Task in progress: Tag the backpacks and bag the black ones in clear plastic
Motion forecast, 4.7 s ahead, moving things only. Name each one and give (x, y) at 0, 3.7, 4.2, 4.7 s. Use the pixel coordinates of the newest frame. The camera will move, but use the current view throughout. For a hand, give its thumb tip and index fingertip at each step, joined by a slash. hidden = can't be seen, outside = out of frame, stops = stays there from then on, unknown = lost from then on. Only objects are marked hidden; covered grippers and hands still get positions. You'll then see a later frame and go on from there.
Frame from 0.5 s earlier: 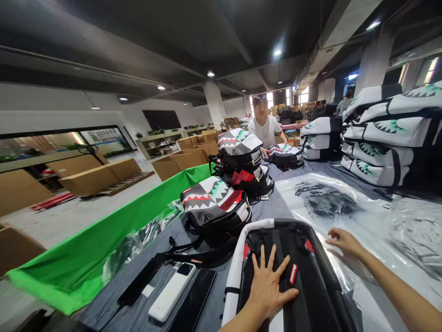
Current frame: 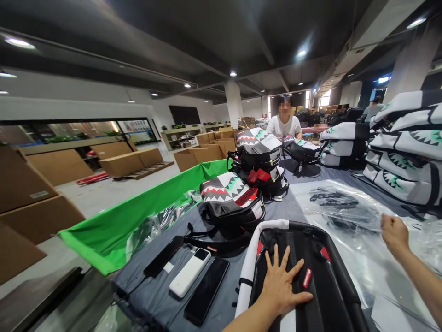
black backpack with white trim: (298, 281) outside outside outside
clear plastic bag: (349, 231) hidden hidden (317, 331)

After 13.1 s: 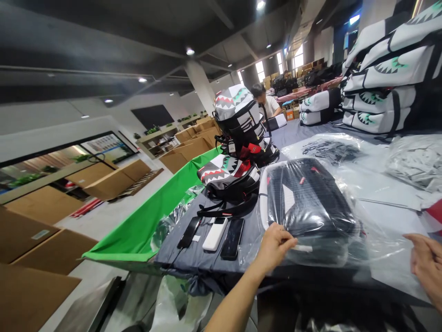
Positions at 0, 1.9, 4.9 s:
clear plastic bag: (318, 217) (310, 214) (304, 210)
left hand: (297, 239)/(295, 248) (297, 237)/(296, 247) (280, 235)/(275, 236)
right hand: (409, 240)/(402, 236) (396, 264)/(419, 279) (310, 255)/(324, 258)

